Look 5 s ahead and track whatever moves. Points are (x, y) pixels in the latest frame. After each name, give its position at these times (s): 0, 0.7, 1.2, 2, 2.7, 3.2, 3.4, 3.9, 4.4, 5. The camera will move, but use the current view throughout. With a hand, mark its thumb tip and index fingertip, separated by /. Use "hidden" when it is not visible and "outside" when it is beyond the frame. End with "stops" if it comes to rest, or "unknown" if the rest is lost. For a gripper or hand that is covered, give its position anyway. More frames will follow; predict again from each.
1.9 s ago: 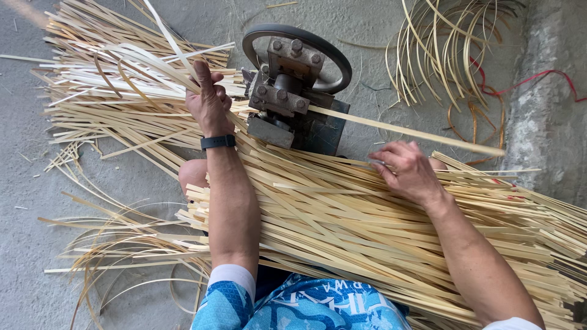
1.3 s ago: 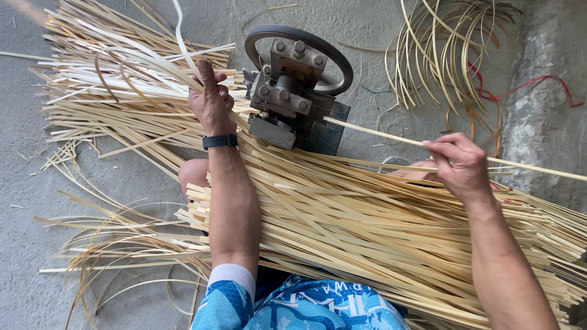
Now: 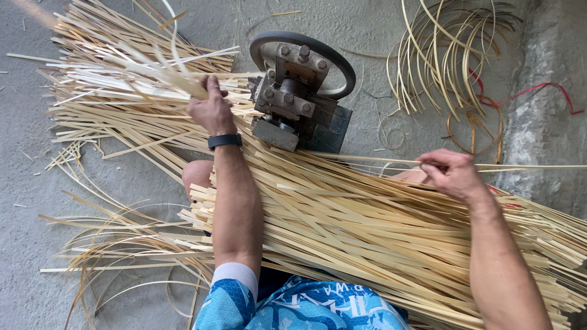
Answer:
bunch of thin bamboo strips: (179, 81) (28, 175) (50, 145) (139, 104) (159, 110) (162, 107) stops
flat bamboo strip: (440, 164) (433, 152) (436, 145) (361, 130) hidden hidden hidden hidden hidden hidden
flat bamboo strip: hidden hidden hidden hidden hidden (449, 142) (441, 151) (357, 125) hidden hidden
flat bamboo strip: hidden hidden hidden hidden hidden hidden hidden hidden (443, 174) (444, 151)
left hand: (213, 75)/(209, 75) (67, 168)/outside (27, 145)/(47, 125) (136, 86)/(151, 71) (162, 93)/(174, 81) (170, 93)/(181, 81) (171, 93)/(182, 82) (175, 91)/(189, 83) stops
right hand: (422, 167)/(418, 163) (416, 153)/(416, 145) (422, 145)/(426, 140) (401, 152)/(398, 147) (370, 160)/(369, 156) (424, 137)/(428, 137) (375, 130)/(375, 129) (389, 170)/(394, 159) (428, 172)/(428, 169) (440, 147)/(448, 154)

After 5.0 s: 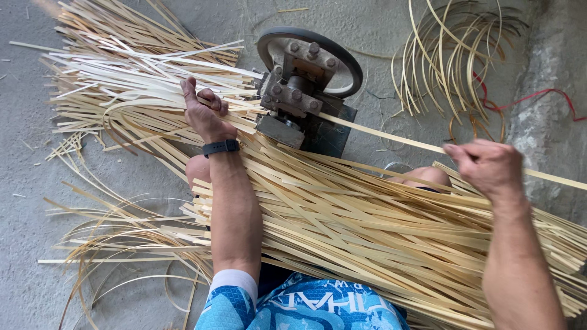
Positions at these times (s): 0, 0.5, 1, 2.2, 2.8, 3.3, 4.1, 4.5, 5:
bunch of thin bamboo strips: (170, 103) (169, 102) (170, 103) (171, 100) (171, 100) (172, 98) (175, 94) (175, 94) (176, 83)
flat bamboo strip: (449, 152) (363, 131) hidden hidden hidden hidden hidden hidden hidden
flat bamboo strip: hidden hidden hidden (458, 157) (385, 132) hidden hidden hidden hidden
left hand: (181, 85)/(193, 78) (179, 83)/(192, 76) (180, 83)/(193, 76) (180, 81)/(192, 74) (180, 79)/(193, 72) (181, 78)/(195, 72) (184, 74)/(198, 67) (187, 74)/(202, 67) (188, 69)/(204, 65)
right hand: (446, 148)/(453, 155) (396, 169)/(406, 153) (468, 160)/(469, 155) (433, 148)/(435, 146) (367, 175)/(366, 168) (385, 170)/(383, 168) (385, 184)/(385, 179) (436, 171)/(436, 162) (390, 135)/(390, 137)

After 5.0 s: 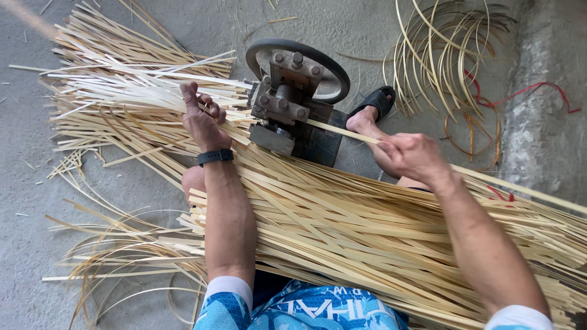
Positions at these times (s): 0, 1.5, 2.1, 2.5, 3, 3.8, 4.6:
bunch of thin bamboo strips: (170, 101) (181, 90) (186, 85) (188, 86) (186, 86) (186, 82) (167, 104)
flat bamboo strip: hidden (450, 172) (425, 157) (331, 124) hidden hidden hidden
flat bamboo strip: hidden hidden hidden hidden (410, 152) (364, 145) hidden
left hand: (181, 87)/(196, 82) (198, 82)/(208, 78) (214, 82)/(215, 79) (210, 80)/(220, 80) (208, 81)/(218, 80) (216, 81)/(225, 80) (174, 93)/(188, 83)
right hand: (381, 143)/(382, 145) (455, 171)/(455, 166) (384, 145)/(388, 145) (373, 189)/(376, 175) (403, 157)/(405, 148) (381, 157)/(387, 147) (422, 160)/(420, 151)

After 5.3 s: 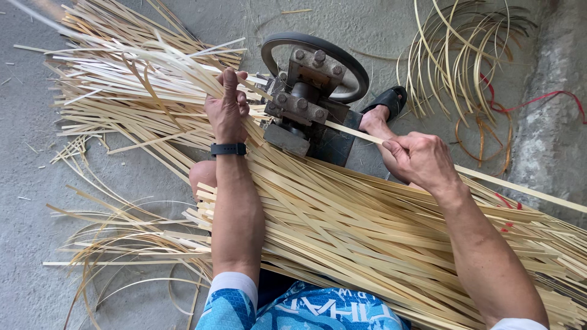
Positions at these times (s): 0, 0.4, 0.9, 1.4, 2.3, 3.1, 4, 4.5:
bunch of thin bamboo strips: (197, 75) (199, 73) (182, 77) (173, 91) (187, 84) stops
flat bamboo strip: (454, 169) (350, 129) hidden hidden hidden hidden hidden hidden
flat bamboo strip: hidden hidden hidden (470, 162) (370, 130) hidden hidden hidden
flat bamboo strip: hidden hidden hidden hidden (392, 180) (420, 157) hidden hidden
left hand: (226, 72)/(231, 75) (226, 71)/(234, 68) (206, 72)/(219, 67) (187, 81)/(206, 74) (209, 73)/(218, 72) stops
right hand: (387, 145)/(393, 146) (385, 177)/(394, 160) (417, 190)/(414, 186) (481, 163)/(481, 162) (389, 182)/(389, 178) (348, 128)/(352, 128) (370, 195)/(369, 187) (385, 197)/(386, 193)

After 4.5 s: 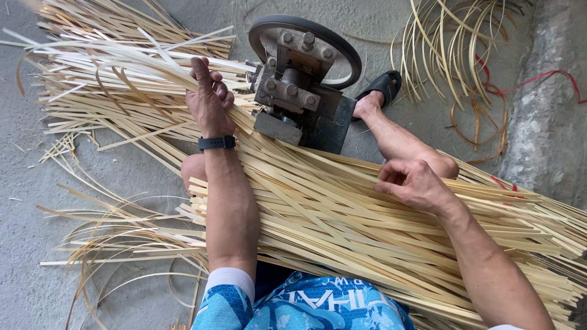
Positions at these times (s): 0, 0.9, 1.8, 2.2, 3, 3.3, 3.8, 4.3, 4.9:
bunch of thin bamboo strips: (174, 73) (178, 71) (182, 73) (181, 70) (182, 70) (178, 69) (184, 68) (164, 85) (163, 70)
flat bamboo strip: hidden hidden hidden hidden (449, 154) (360, 126) (335, 116) hidden hidden
left hand: (195, 62)/(207, 64) (210, 65)/(214, 64) (208, 63)/(215, 64) (208, 62)/(214, 64) (208, 63)/(215, 63) (208, 63)/(214, 59) (237, 67)/(228, 75) (195, 72)/(181, 65) (182, 67)/(193, 55)
right hand: (380, 186)/(381, 182) (386, 138)/(383, 132) (420, 178)/(420, 167) (400, 182)/(402, 174) (429, 149)/(429, 148) (389, 138)/(389, 134) (382, 184)/(381, 177) (385, 188)/(380, 183) (435, 144)/(434, 151)

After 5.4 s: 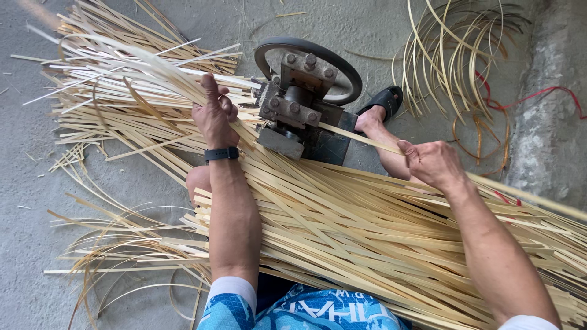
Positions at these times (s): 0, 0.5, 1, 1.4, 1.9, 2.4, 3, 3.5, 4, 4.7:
bunch of thin bamboo strips: (179, 81) (190, 67) (189, 72) (174, 85) (160, 82) (187, 70) (165, 83) (170, 85) (179, 86) (179, 83)
flat bamboo strip: (440, 163) (361, 142) hidden hidden hidden hidden hidden hidden hidden hidden
flat bamboo strip: hidden hidden (432, 178) (439, 179) (451, 164) (370, 141) hidden hidden hidden hidden
flat bamboo strip: hidden hidden hidden hidden hidden hidden (459, 168) (437, 165) (363, 140) hidden
left hand: (206, 79)/(212, 79) (224, 75)/(231, 77) (213, 75)/(225, 74) (192, 80)/(203, 75) (179, 86)/(194, 76) (215, 74)/(226, 74) (187, 82)/(201, 77) (193, 81)/(205, 80) (196, 78)/(205, 75) (194, 75)/(206, 74)
right hand: (399, 146)/(413, 167) (394, 158)/(394, 159) (392, 176)/(390, 172) (426, 179)/(422, 174) (437, 160)/(443, 161) (409, 166)/(409, 164) (456, 166)/(452, 164) (395, 149)/(395, 146) (399, 153)/(398, 150) (438, 181)/(436, 173)

